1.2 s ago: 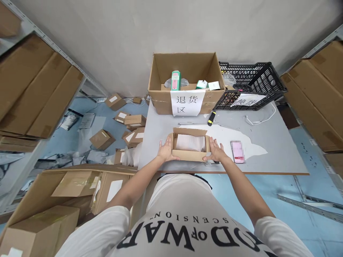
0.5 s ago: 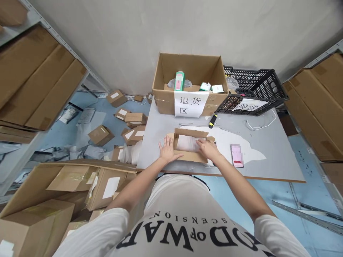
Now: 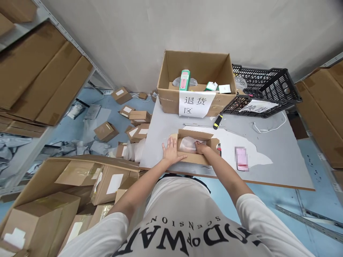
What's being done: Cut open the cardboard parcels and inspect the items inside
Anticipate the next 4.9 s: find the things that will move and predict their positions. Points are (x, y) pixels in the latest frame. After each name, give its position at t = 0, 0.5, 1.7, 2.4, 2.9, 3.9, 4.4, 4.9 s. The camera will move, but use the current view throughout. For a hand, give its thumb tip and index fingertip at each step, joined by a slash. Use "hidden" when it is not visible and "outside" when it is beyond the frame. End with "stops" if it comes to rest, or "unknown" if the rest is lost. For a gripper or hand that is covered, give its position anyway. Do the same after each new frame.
white translucent wrapping sheet: (189, 145) (188, 145) (187, 146) hidden hidden (204, 139) (195, 141) (176, 141)
orange printed product packet: hidden hidden hidden hidden hidden (205, 147) (196, 150) (189, 153)
right hand: (196, 153)/(195, 143) (196, 153)/(194, 147) (189, 155)/(188, 151) unknown

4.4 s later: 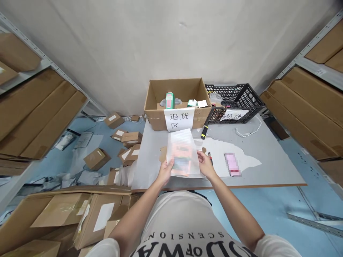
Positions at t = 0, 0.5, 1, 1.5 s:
white translucent wrapping sheet: (182, 151) (165, 154) hidden hidden
orange printed product packet: (183, 159) (177, 164) (188, 156) (192, 155)
left hand: (174, 160)/(176, 156) (159, 164)/(162, 164) unknown
right hand: (193, 161)/(191, 152) (183, 164)/(182, 162) (195, 155)/(193, 152) (199, 154)/(196, 151)

